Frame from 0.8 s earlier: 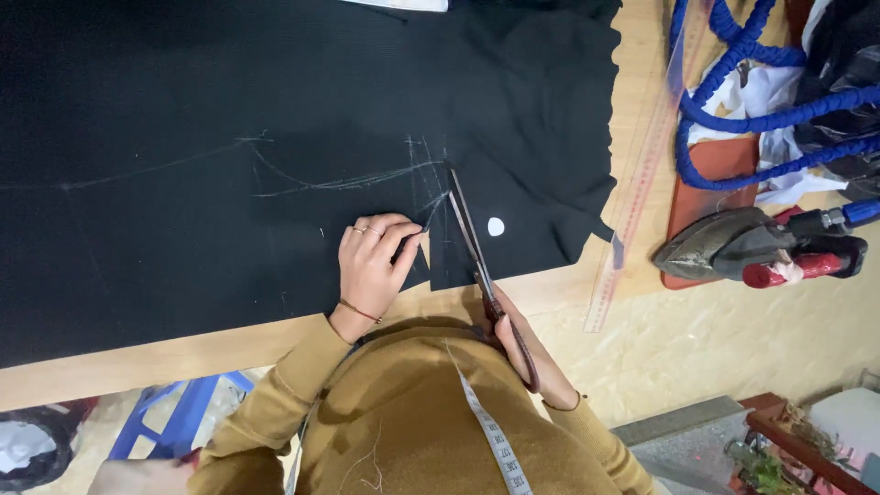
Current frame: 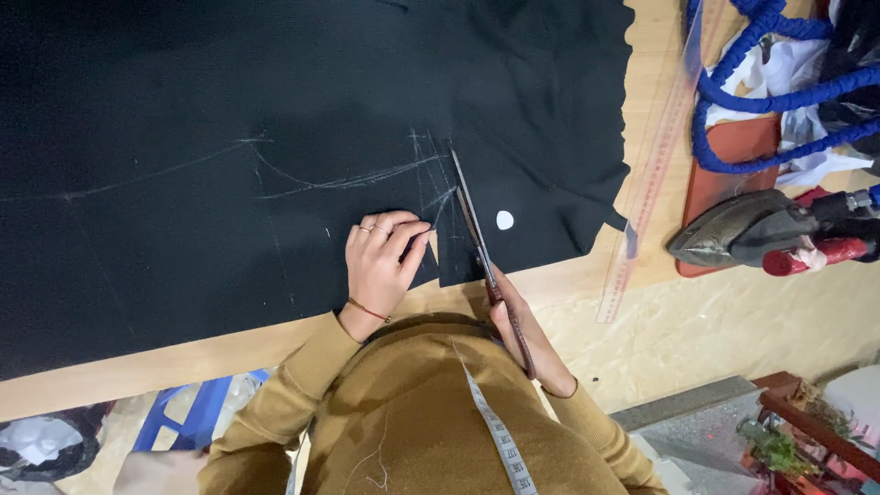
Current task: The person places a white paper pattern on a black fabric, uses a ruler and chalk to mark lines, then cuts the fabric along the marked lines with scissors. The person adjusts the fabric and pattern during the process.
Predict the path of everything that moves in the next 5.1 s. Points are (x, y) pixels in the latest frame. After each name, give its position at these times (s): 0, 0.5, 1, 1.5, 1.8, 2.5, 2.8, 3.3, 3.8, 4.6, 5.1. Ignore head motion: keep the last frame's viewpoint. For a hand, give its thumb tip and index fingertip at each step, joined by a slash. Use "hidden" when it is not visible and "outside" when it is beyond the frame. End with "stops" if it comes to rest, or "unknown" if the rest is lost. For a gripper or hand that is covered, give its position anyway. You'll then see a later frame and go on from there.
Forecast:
large tailor's scissors: (487, 265) (486, 261) (552, 216) (571, 104) (552, 107) (546, 106) (526, 114) (512, 124) (494, 140) (463, 177) (449, 205)
left hand: (426, 231)/(426, 228) (426, 231)/(426, 229) (476, 233)/(459, 187) (494, 235)/(465, 175) (492, 233)/(471, 171) (492, 233)/(471, 172) (491, 231)/(471, 172) (492, 232)/(469, 173) (491, 232)/(467, 174) (496, 233)/(475, 177) (482, 266)/(473, 206)
right hand: (497, 298)/(480, 256) (496, 296)/(468, 264) (579, 252)/(554, 220) (611, 121)/(570, 95) (589, 133)/(540, 109) (585, 121)/(559, 105) (562, 130)/(545, 113) (544, 141)/(542, 127) (526, 159)/(529, 145) (488, 198)/(498, 194) (459, 227)/(464, 224)

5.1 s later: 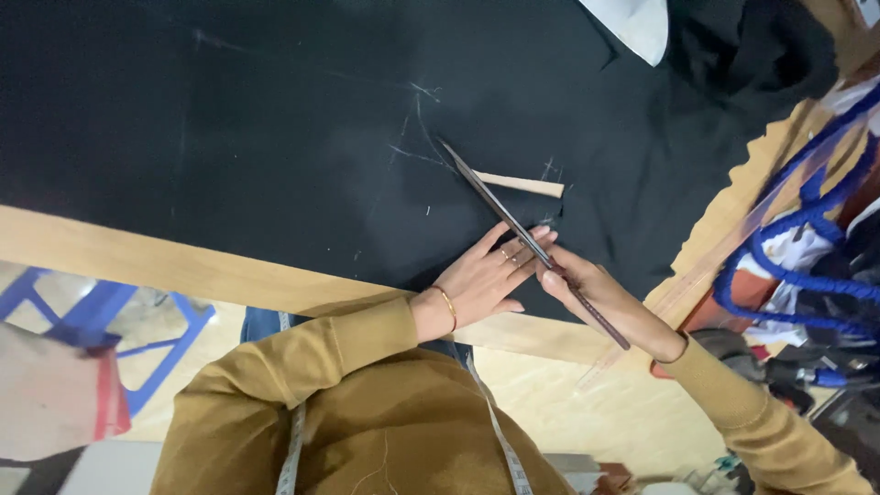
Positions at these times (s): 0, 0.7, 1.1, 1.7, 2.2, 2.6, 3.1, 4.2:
large tailor's scissors: (531, 243) (491, 249) (477, 256) (451, 247) (440, 236) (504, 216) (532, 99) (474, 86)
left hand: (528, 309)/(548, 254) (434, 346)/(472, 285) (401, 341)/(448, 286) (371, 319)/(417, 260) (371, 314)/(416, 260) (435, 253)/(444, 177) (463, 208)/(444, 129) (460, 206)/(441, 126)
right hand: (538, 270)/(530, 264) (494, 275)/(493, 294) (474, 280)/(476, 313) (445, 272)/(437, 310) (431, 260)/(422, 300) (520, 244)/(490, 230) (555, 126)/(520, 114) (498, 111)/(509, 118)

